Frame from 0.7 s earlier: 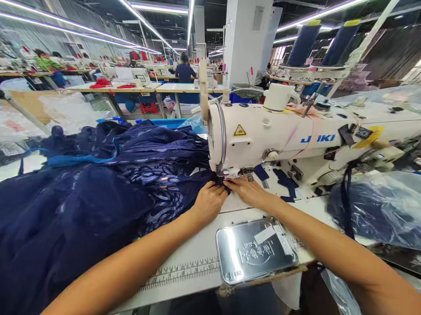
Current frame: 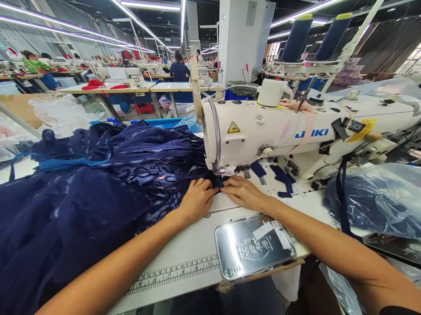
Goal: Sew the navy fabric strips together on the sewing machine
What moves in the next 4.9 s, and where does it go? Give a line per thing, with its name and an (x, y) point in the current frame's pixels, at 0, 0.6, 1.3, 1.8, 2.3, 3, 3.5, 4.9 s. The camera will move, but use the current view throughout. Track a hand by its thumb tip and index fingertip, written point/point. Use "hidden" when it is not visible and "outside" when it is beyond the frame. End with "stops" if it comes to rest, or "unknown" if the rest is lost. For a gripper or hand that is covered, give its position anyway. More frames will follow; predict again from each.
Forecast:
navy garment piece: (185, 184) (187, 182) (187, 181) (185, 176) (187, 165) (188, 164) (188, 162) (194, 170)
left hand: (212, 194)/(220, 190) (207, 198)/(219, 193) (206, 196)/(218, 191) (204, 188)/(218, 184) (207, 186)/(209, 183) (205, 184)/(213, 177) (207, 182)/(213, 176) (213, 188)/(217, 180)
right hand: (227, 192)/(220, 191) (227, 193)/(222, 195) (225, 194)/(221, 193) (227, 191)/(221, 187) (225, 177)/(223, 180) (226, 180)/(226, 184) (226, 181)/(224, 182) unknown

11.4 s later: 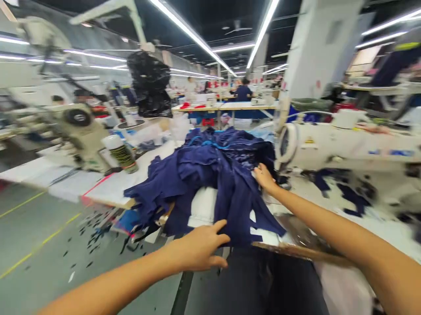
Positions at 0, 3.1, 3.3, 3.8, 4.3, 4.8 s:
navy garment piece: hidden (254, 190) (253, 188) (254, 184) (255, 184) (256, 180)
left hand: (224, 270)/(230, 244) (284, 207)/(285, 201) (284, 204)/(284, 199) (285, 201)/(290, 197) (285, 203)/(290, 199) (286, 197)/(289, 198)

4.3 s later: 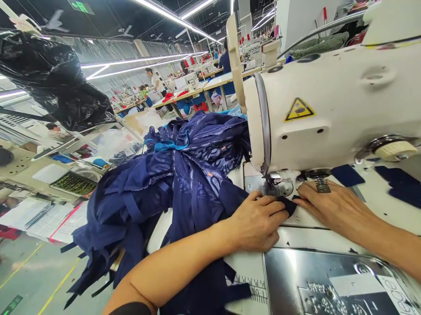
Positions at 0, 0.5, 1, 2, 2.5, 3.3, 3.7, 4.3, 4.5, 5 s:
navy garment piece: (232, 198) (231, 193) (233, 196) (226, 193) (230, 191) (232, 189) (223, 183) stops
small navy fabric tab: hidden (296, 195) (299, 195) (272, 187) (272, 184) (270, 181) (268, 185) stops
left hand: (278, 228)/(288, 217) (278, 218)/(284, 215) (277, 219)/(280, 219) (267, 211)/(268, 214) (267, 207)/(270, 210) (272, 200)/(272, 201) (255, 197)/(262, 198) (259, 200)/(270, 195) (257, 202)/(270, 196) (252, 199)/(269, 196)
right hand: (296, 197)/(305, 203) (307, 194)/(305, 202) (291, 197)/(292, 202) (290, 201)/(274, 193) (295, 195)/(272, 187) (294, 189)/(273, 180) (279, 197)/(273, 194) (284, 200)/(273, 200) stops

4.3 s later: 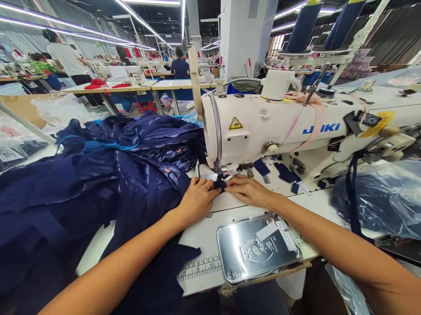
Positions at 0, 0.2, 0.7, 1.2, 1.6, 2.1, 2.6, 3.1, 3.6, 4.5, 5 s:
navy garment piece: (183, 186) (184, 186) (182, 185) (182, 182) (182, 176) (183, 169) (184, 166) (185, 165) (185, 165) hidden hidden
navy garment piece: hidden hidden hidden hidden hidden hidden hidden hidden hidden (201, 190) (217, 209)
left hand: (213, 196)/(221, 191) (212, 198)/(222, 192) (208, 197)/(221, 192) (207, 194)/(221, 189) (204, 188)/(219, 184) (207, 185)/(210, 184) (205, 181)/(213, 178) (205, 179)/(214, 174) (207, 180)/(214, 175) (204, 189)/(205, 193) (220, 197)/(219, 198)
right hand: (231, 192)/(224, 194) (231, 192)/(223, 193) (229, 193)/(225, 194) (226, 194)/(223, 193) (228, 191)/(224, 187) (228, 176)/(226, 180) (227, 180)/(228, 185) (230, 179)/(227, 181) (230, 179)/(227, 180) (264, 209)/(265, 215) (284, 178)/(278, 182)

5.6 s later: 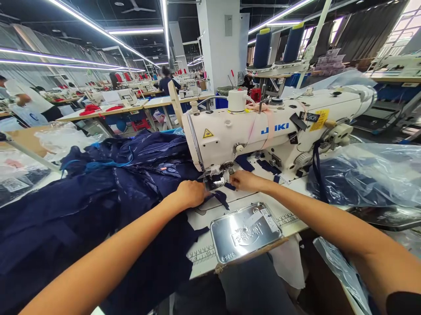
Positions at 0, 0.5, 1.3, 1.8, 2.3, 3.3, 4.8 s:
navy garment piece: (187, 194) (198, 197) (180, 204) (182, 202) (180, 200) (183, 199) (178, 195)
small navy fabric tab: (230, 186) (229, 186) (214, 186) (213, 185) (212, 187) (209, 182) (211, 184)
left hand: (207, 192)/(201, 195) (213, 201)/(210, 207) (207, 210)/(217, 203) (209, 205)/(216, 203) (207, 206)/(213, 204) (212, 196)/(215, 194) (201, 198)/(213, 192)
right hand: (234, 183)/(232, 187) (232, 190)/(232, 187) (221, 187)/(220, 191) (221, 189)/(219, 192) (221, 195)/(215, 192) (224, 184)/(214, 184) (219, 190)/(214, 193)

